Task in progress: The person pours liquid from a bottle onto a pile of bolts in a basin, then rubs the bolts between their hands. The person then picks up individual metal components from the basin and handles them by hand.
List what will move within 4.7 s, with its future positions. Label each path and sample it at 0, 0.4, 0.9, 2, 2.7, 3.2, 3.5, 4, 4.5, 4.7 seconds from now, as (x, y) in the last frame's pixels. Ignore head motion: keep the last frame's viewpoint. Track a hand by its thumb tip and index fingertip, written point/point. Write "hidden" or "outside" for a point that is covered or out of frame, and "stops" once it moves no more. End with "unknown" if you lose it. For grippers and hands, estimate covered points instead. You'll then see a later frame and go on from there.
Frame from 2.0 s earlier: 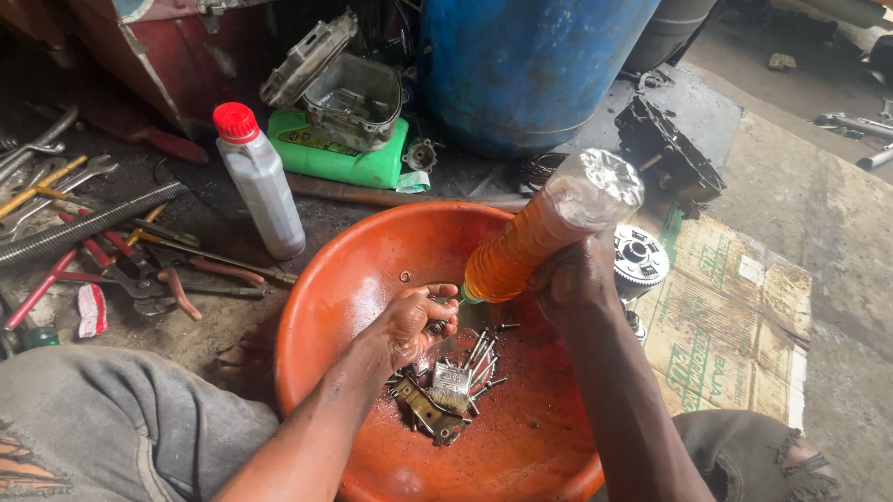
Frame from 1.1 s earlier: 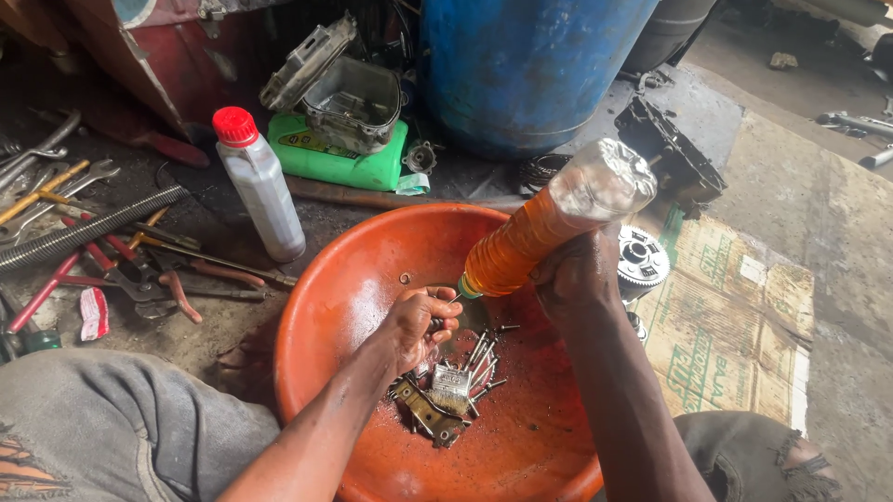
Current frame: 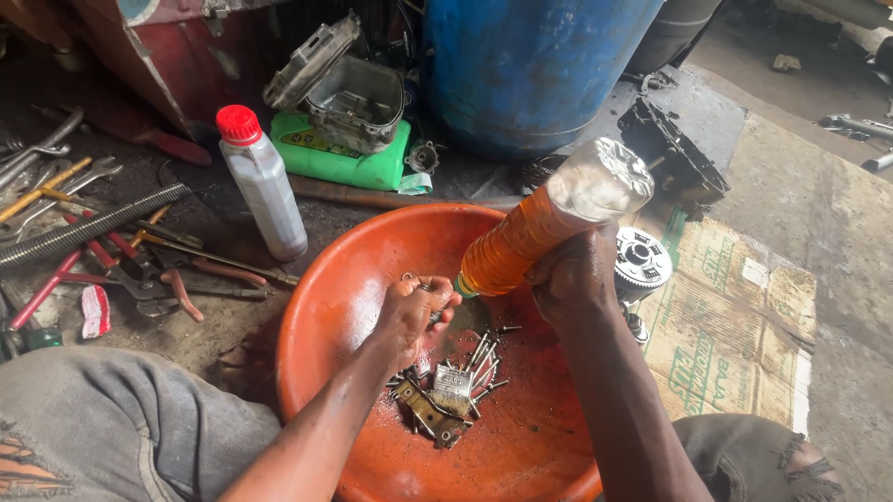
clear bottle of orange liquid with teal cap: (547, 222) (554, 223) (570, 234) (724, 218) (723, 305) (740, 306) (750, 247) (555, 177) (522, 187) (516, 184)
bunch of small coil springs: (430, 304) (433, 304) (458, 275) hidden hidden (640, 351) stops
left hand: (448, 291)/(446, 286) (426, 263)/(449, 281) (464, 245)/(469, 259) (579, 242)/(579, 233) (659, 343)/(657, 334) (667, 328)/(676, 319) (632, 250)/(626, 244) (447, 304)/(445, 295) (398, 349)/(403, 337) (389, 389)/(385, 371)
right hand: (555, 202)/(555, 182) (553, 211)/(556, 189) (576, 245)/(585, 221) (772, 220)/(716, 195) (777, 311)/(742, 296) (777, 310)/(745, 297) (788, 254)/(752, 239) (590, 170)/(567, 164) (548, 166)/(527, 172) (557, 165)/(532, 188)

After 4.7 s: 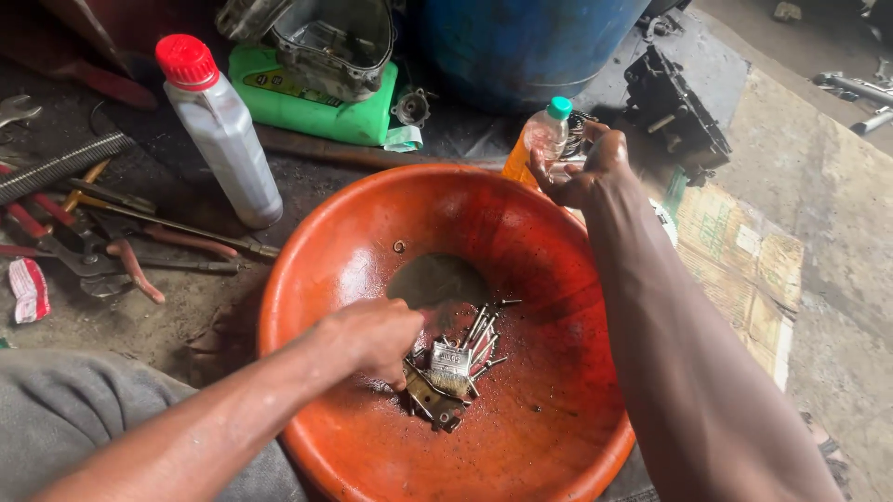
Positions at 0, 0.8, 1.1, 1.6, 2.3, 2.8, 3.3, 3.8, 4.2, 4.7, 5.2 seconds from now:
square silver metal component: (448, 365) (448, 365) (448, 365) (448, 365) (448, 365) (438, 359) (472, 272) (452, 277) (460, 263) (467, 275) (466, 280)
left hand: (392, 381)/(387, 360) (398, 307)/(392, 299) (389, 309)/(388, 301) (401, 301)/(396, 294) (426, 300)/(423, 284) (399, 301)/(402, 296) (393, 296)/(404, 290) (395, 289)/(408, 290) (401, 293)/(416, 297) (423, 288)/(431, 295) (437, 355)/(437, 346)
right hand: (587, 125)/(552, 150) (475, 314)/(473, 306) (507, 327)/(516, 310) (496, 311)/(488, 307) (443, 283)/(437, 282) (442, 387)/(432, 340) (474, 264)/(465, 268) (441, 275)/(459, 262) (446, 262)/(461, 251) (472, 277)/(483, 250) (460, 289)/(472, 268)

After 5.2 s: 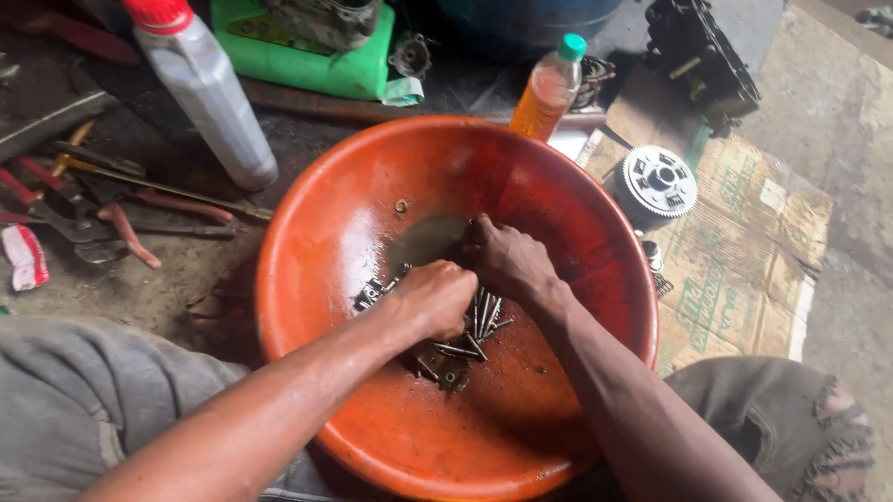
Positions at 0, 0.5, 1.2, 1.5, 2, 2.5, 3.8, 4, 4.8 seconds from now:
square silver metal component: (472, 241) (474, 240) (450, 252) (454, 252) (464, 261) (454, 254) (500, 228) (492, 229) (493, 237)
left hand: (443, 317)/(443, 309) (436, 308)/(441, 308) (416, 254)/(426, 254) (416, 257)/(435, 246) (426, 265)/(441, 254) (418, 256)/(434, 263) (491, 334)/(480, 325) (480, 326)/(477, 324) (481, 337)/(479, 337)
right hand: (466, 250)/(478, 228) (473, 251)/(487, 224) (441, 249)/(452, 242) (450, 255)/(456, 240) (454, 272)/(465, 257) (443, 262)/(457, 244) (489, 234)/(505, 223) (482, 236)/(499, 224) (479, 244)/(499, 226)

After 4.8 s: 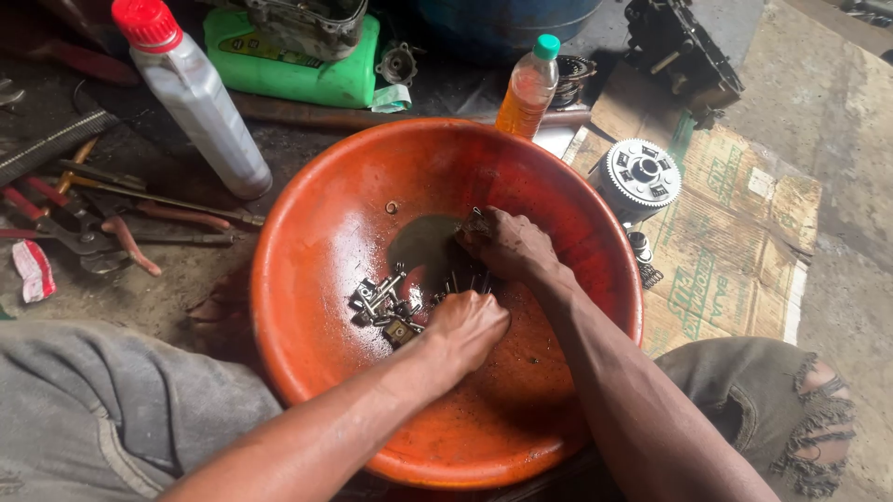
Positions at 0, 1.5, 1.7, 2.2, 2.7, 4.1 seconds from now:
brass-coloured metal bracket: (405, 336) (405, 336) (405, 336) (405, 336) (420, 352) (475, 345)
left hand: (467, 331)/(465, 331) (366, 239)/(377, 232) (370, 241)/(376, 229) (379, 235)/(392, 233) (399, 282)/(391, 282) (399, 266)/(403, 280)
right hand: (460, 238)/(480, 221) (452, 280)/(454, 272) (422, 294)/(415, 289) (416, 268)/(409, 274) (412, 306)/(403, 300) (419, 273)/(407, 277)

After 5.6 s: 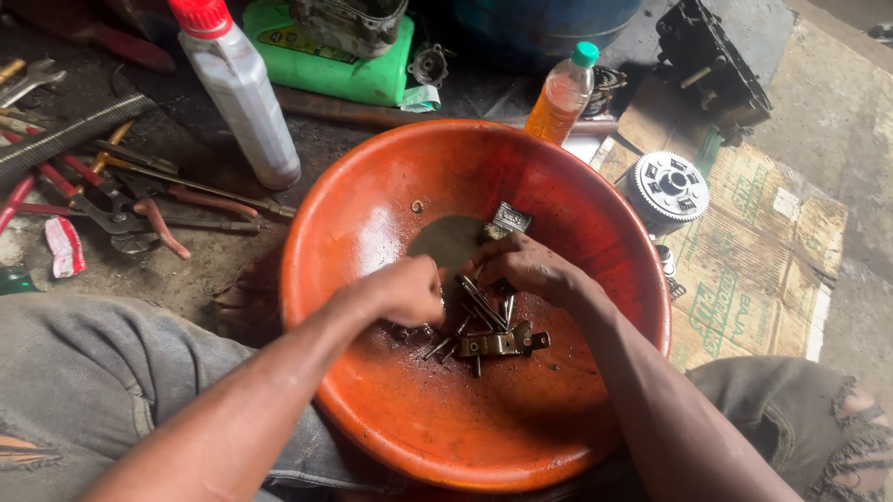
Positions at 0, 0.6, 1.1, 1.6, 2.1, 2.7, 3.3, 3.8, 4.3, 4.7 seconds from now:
handful of small bolts and fasteners: hidden (390, 262) (392, 258) (408, 253) hidden hidden (417, 246) (402, 243) (385, 230) (402, 249)
left hand: (428, 309)/(421, 311) (430, 232)/(413, 243) (410, 238)/(413, 248) (415, 220)/(430, 235) (399, 236)/(385, 242) (384, 285)/(383, 285) (424, 230)/(433, 249) (408, 213)/(421, 224) (391, 196)/(408, 208) (407, 219)/(416, 229)
right hand: (490, 284)/(474, 283) (463, 284)/(466, 288) (447, 277)/(439, 274) (464, 187)/(446, 179) (468, 257)/(464, 243) (455, 251)/(455, 247) (464, 234)/(460, 237) (424, 210)/(423, 194) (418, 300)/(411, 306) (436, 227)/(431, 220)

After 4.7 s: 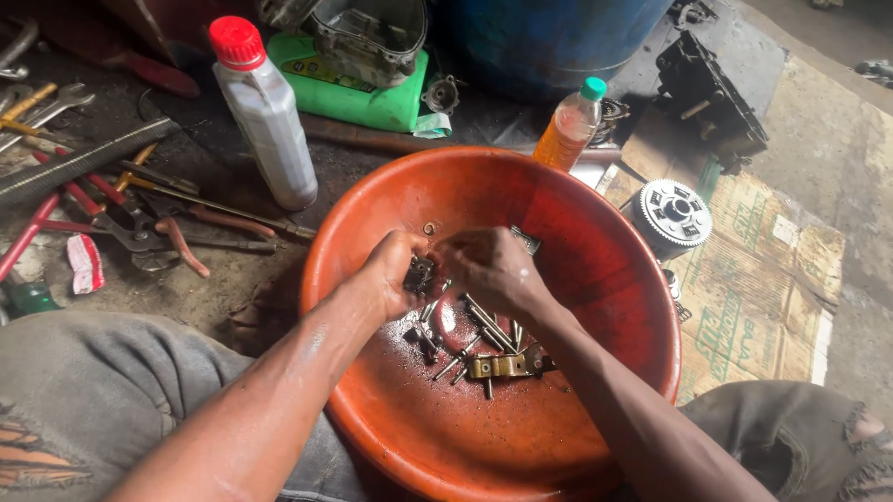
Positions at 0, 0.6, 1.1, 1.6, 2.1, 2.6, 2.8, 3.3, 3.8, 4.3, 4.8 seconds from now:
handful of small bolts and fasteners: (419, 275) (409, 258) (404, 258) (437, 266) (459, 275) (456, 270) (433, 267) (447, 261) (426, 255) (419, 265) (410, 256)
left hand: (423, 246)/(431, 256) (403, 223)/(415, 239) (403, 223)/(411, 236) (453, 234)/(465, 242) (448, 239)/(467, 257) (447, 229)/(468, 242) (443, 221)/(464, 232) (431, 228)/(453, 228) (415, 235)/(425, 234) (425, 224)/(435, 230) (412, 224)/(411, 237)
right hand: (454, 255)/(448, 249) (503, 244)/(517, 247) (442, 245)/(429, 257) (443, 226)/(453, 210) (465, 223)/(452, 240) (463, 212)/(452, 237) (451, 229)/(454, 218) (484, 210)/(469, 232) (448, 258)/(460, 262) (423, 248)/(430, 264) (463, 263)/(464, 250)

